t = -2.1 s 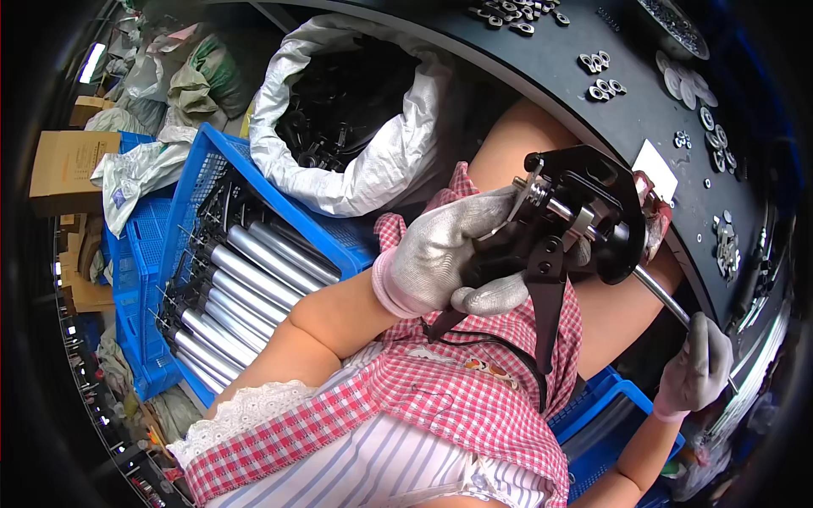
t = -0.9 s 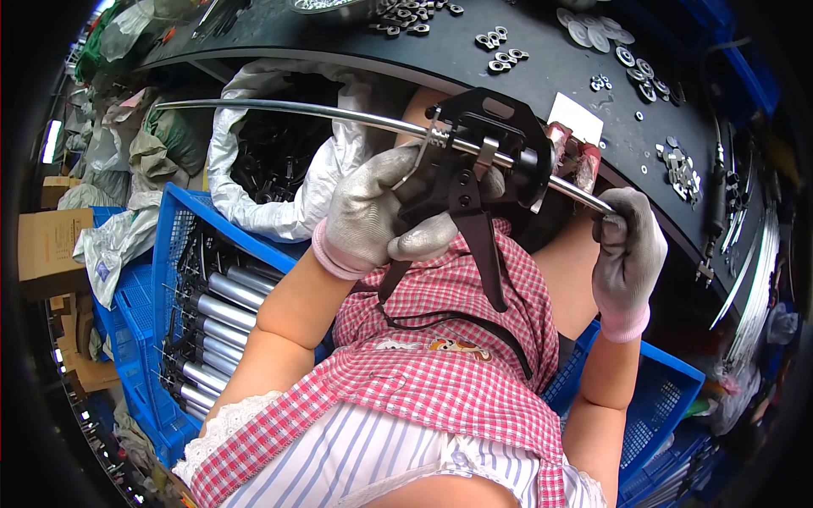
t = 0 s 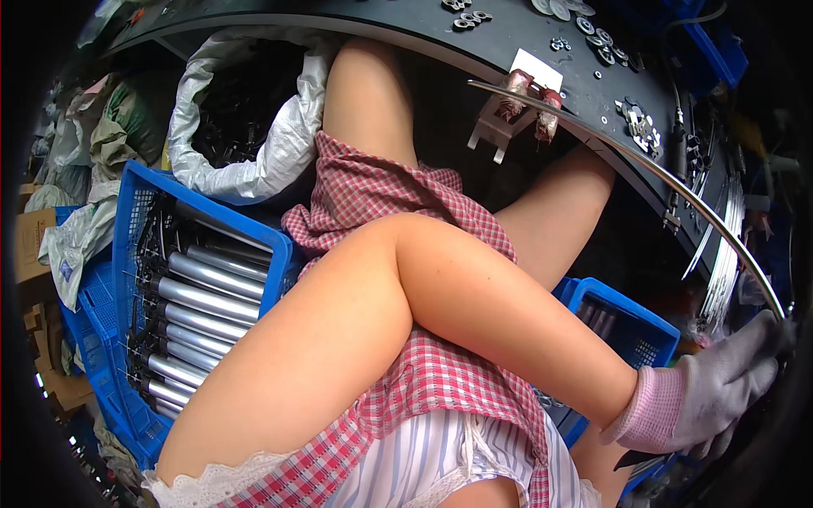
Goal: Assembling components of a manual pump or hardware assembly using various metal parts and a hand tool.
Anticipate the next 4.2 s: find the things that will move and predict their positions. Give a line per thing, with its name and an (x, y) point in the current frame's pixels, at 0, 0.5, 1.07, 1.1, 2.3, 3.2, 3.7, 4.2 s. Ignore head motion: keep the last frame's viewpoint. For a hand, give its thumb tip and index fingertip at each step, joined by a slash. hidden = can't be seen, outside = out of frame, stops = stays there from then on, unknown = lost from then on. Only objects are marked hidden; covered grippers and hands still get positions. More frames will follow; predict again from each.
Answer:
black caulking gun handle frame: (648, 452) (577, 154) (467, 164) (464, 164) (494, 167) (497, 184) (488, 213) (492, 210)
long steel push rod: (673, 180) (528, 128) (477, 126) (473, 128) (506, 136) hidden hidden hidden
black ribbed barrel cap: hidden hidden hidden hidden hidden (663, 252) (637, 77) (663, 141)
left hand: (754, 366)/(767, 354) (551, 130)/(577, 145) (477, 138)/(488, 163) (482, 143)/(484, 169) outside (541, 112)/(557, 94) (546, 133)/(562, 111) (533, 128)/(544, 112)
right hand: (730, 338)/(732, 327) (597, 90)/(610, 102) (580, 268)/(570, 268) (573, 273)/(564, 272) (566, 232)/(558, 221) (661, 237)/(671, 240) (646, 78)/(632, 58) (649, 93)/(628, 92)

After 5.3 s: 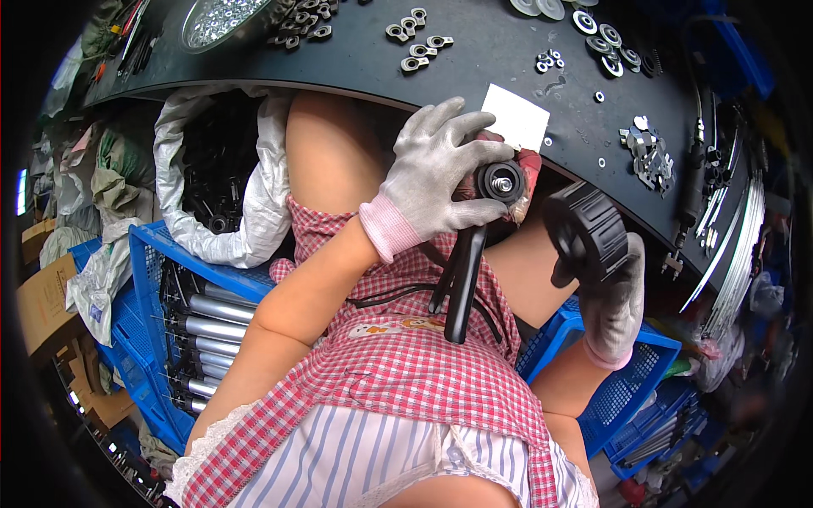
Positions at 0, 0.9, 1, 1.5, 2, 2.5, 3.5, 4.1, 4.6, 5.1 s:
black caulking gun handle frame: (473, 241) (460, 257) (458, 259) (449, 270) (455, 264) (459, 264) (479, 253) (467, 264) (474, 264) (474, 264)
long steel push rod: (502, 184) (474, 184) (470, 184) (480, 198) (486, 186) (488, 183) (509, 185) (501, 184) hidden hidden
black ribbed barrel cap: (587, 234) (492, 175) (480, 184) (489, 194) (495, 182) (495, 180) (513, 180) (504, 180) (505, 185) (507, 187)
black threaded plug with holes: hidden hidden hidden hidden hidden (664, 78) (646, 173) (557, 194) (513, 171) (517, 191)
left hand: (496, 210)/(501, 153) (505, 204)/(514, 148) (498, 214)/(511, 147) (506, 228)/(495, 147) (513, 223)/(494, 131) (501, 216)/(506, 126) (576, 324)/(576, 298) (505, 231)/(508, 132) (525, 222)/(512, 139) (522, 223)/(511, 143)
right hand: (615, 293)/(587, 244) (567, 302)/(594, 264) (628, 375)/(670, 333) (666, 60)/(684, 65) (668, 74)/(671, 72) (652, 81)/(671, 75) (652, 179)/(658, 158) (557, 209)/(591, 175) (540, 220)/(527, 187) (535, 256)/(516, 214)

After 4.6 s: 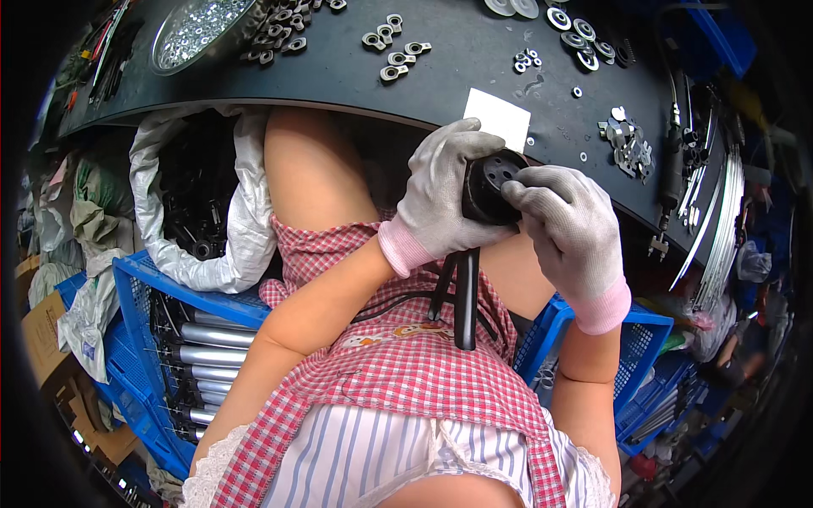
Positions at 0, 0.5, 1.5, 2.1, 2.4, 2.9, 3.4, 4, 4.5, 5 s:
black caulking gun handle frame: (467, 269) (467, 269) (452, 278) (464, 270) (466, 273) (467, 272) (467, 277) (472, 270) stops
black ribbed barrel cap: (493, 189) (495, 191) (475, 191) (494, 184) (496, 188) (491, 190) (497, 191) (501, 184) stops
black threaded plug with holes: (500, 175) (505, 195) (472, 191) (491, 185) (495, 189) (491, 189) (498, 191) (503, 184) stops
black pneumatic screwdriver: (672, 171) (672, 171) (672, 171) (701, 237) (721, 280) (659, 157) (652, 162) (646, 177) (643, 148) (661, 191)
left hand: (514, 223)/(496, 143) (510, 224)/(496, 147) (494, 241)/(466, 145) (508, 224)/(488, 141) (523, 241)/(490, 143) (520, 236)/(492, 145) (505, 228)/(498, 143) (511, 223)/(498, 138) (524, 227)/(495, 135) (524, 231)/(499, 135)
right hand: (530, 221)/(515, 191) (526, 256)/(506, 217) (691, 188)/(703, 173) (706, 243)/(704, 224) (737, 305)/(749, 241) (720, 186)/(695, 92) (722, 211)/(678, 34) (697, 220)/(662, 121) (568, 139)/(558, 6) (662, 210)/(656, 47)

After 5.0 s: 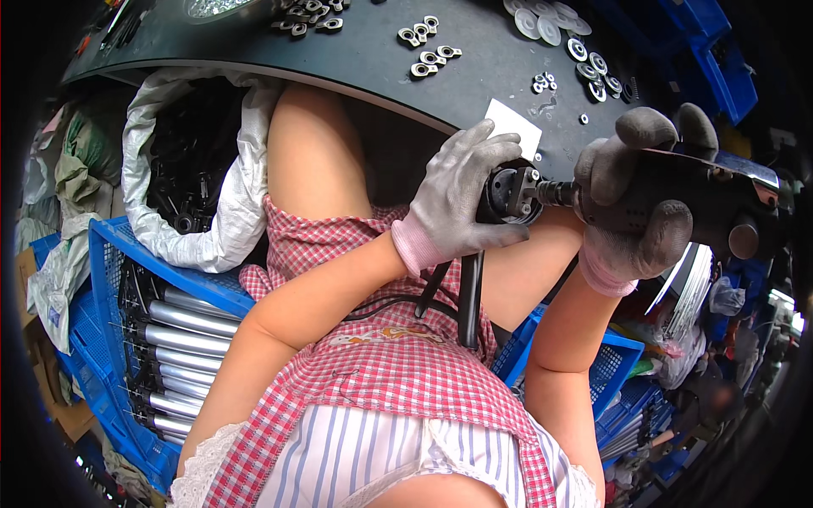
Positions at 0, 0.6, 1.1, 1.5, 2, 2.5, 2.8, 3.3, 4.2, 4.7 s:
black ribbed barrel cap: (508, 193) (508, 189) (508, 189) (509, 189) (509, 193) (510, 188) (509, 185) (496, 187) stops
black pneumatic screwdriver: (673, 201) (669, 186) (673, 191) (668, 189) (673, 217) (671, 201) (663, 190) (742, 249) (675, 203) (675, 203)
left hand: (524, 241)/(512, 147) (487, 239)/(433, 163) (485, 241)/(411, 137) (517, 226)/(516, 150) (519, 227)/(517, 153) (515, 221)/(515, 150) (523, 226)/(514, 151) (510, 228)/(501, 152) (418, 190)/(420, 167) (436, 202)/(433, 195)
right hand: (670, 217)/(675, 89) (665, 180)/(654, 83) (680, 172)/(674, 85) (646, 171)/(654, 100) (646, 212)/(646, 130) (637, 217)/(633, 134) (620, 183)/(627, 120) (756, 235)/(745, 206) (435, 248)/(442, 226) (440, 217)/(440, 232)

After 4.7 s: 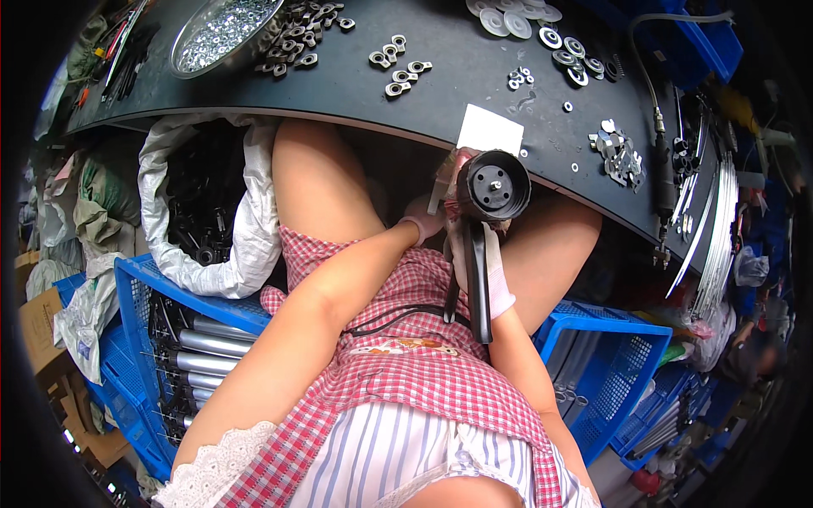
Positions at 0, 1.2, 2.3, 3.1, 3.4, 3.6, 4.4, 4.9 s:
left hand: (446, 211)/(443, 205) (497, 197)/(500, 181) (503, 224)/(494, 145) (500, 222)/(493, 143) (511, 226)/(498, 147) (507, 226)/(494, 148) (502, 228)/(486, 131) (511, 222)/(472, 117)
right hand: (443, 225)/(446, 240) (511, 84)/(514, 74) (515, 195)/(502, 175) (519, 197)/(503, 182) (514, 193)/(502, 174) (517, 195)/(502, 172) (512, 199)/(505, 146) (601, 222)/(513, 161)

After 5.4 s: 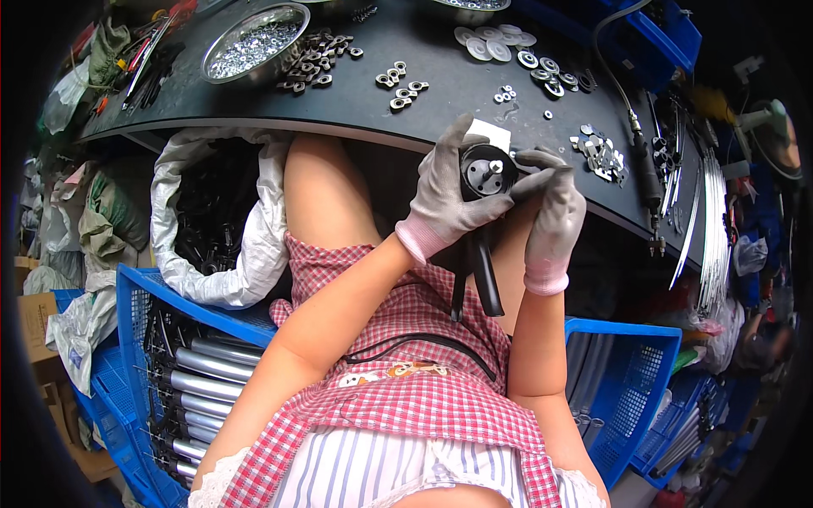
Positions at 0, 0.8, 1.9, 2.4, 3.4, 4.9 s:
black ribbed barrel cap: (486, 173) (484, 175) (490, 177) (493, 187) (476, 195) (482, 192)
round metal piston disc: hidden hidden (525, 148) (495, 183) hidden hidden
translucent white plastic disc: hidden hidden (499, 41) (499, 41) (497, 167) (495, 168)
left hand: (510, 208)/(467, 114) (508, 215)/(475, 124) (504, 200)/(490, 142) (500, 202)/(500, 166) (514, 217)/(504, 147) (525, 211)/(502, 153)
right hand: (561, 175)/(501, 159) (550, 175)/(507, 170) (528, 128)/(522, 126) (525, 83)/(524, 78) (528, 193)/(521, 177) (507, 187)/(514, 165)

